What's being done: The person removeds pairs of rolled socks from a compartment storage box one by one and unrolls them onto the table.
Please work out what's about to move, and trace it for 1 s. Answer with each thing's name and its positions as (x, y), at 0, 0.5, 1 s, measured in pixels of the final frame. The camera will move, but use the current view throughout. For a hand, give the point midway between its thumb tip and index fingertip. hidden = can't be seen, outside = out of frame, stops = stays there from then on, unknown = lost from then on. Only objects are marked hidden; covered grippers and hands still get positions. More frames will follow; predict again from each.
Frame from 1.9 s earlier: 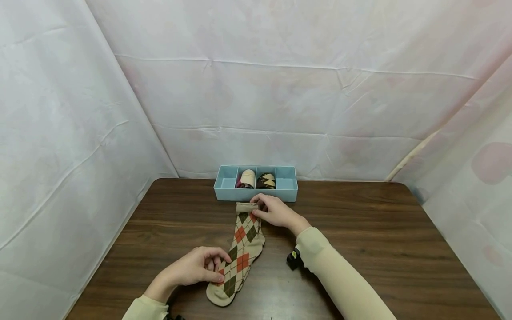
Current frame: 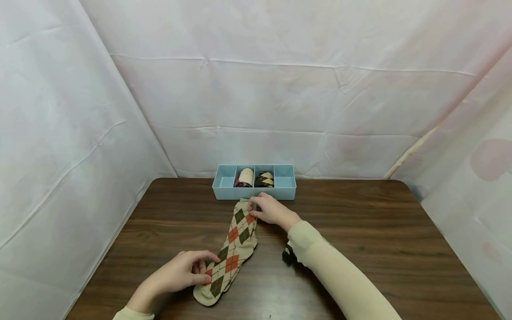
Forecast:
beige argyle sock with orange and green diamonds: (234, 251) (233, 251) (216, 242)
left hand: (214, 274) (208, 275) (188, 267)
right hand: (249, 214) (250, 213) (240, 204)

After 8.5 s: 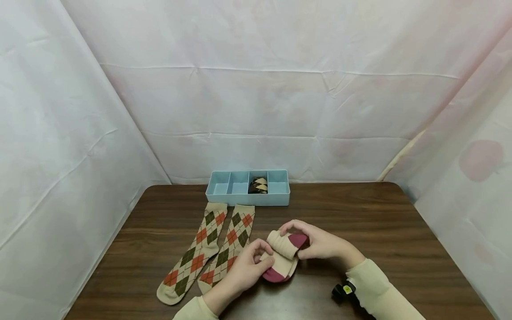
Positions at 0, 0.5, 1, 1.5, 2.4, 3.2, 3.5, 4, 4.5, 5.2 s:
cream sock with purple stripes and maroon toe: (281, 257) (281, 261) (283, 263) (288, 267) (294, 262) (296, 263) (298, 260) stops
left hand: (273, 259) (275, 264) (278, 270) (285, 277) (284, 281) (285, 283) unknown
right hand: (290, 247) (289, 251) (292, 247) (295, 253) (304, 230) (304, 235) (307, 224) (305, 228) (307, 229) (312, 217)

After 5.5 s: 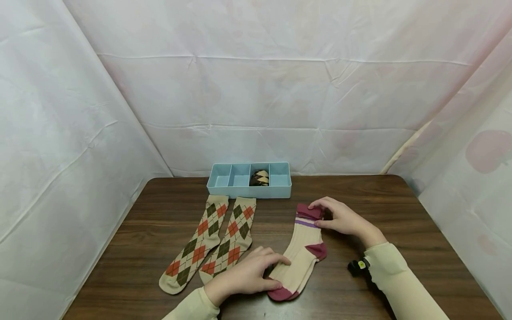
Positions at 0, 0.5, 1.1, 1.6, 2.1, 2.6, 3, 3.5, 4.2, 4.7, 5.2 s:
cream sock with purple stripes and maroon toe: (302, 252) (304, 252) (304, 251) (305, 250) (305, 250) (305, 250) (305, 250) (305, 250) (281, 244) (272, 245) (272, 247)
left hand: (286, 278) (287, 280) (288, 281) (288, 282) (290, 284) (290, 284) (288, 286) (282, 287) (256, 279) (248, 282) (251, 287)
right hand: (313, 216) (315, 210) (315, 212) (318, 203) (318, 206) (317, 210) (320, 212) (320, 211) (304, 202) (290, 208) (289, 211)

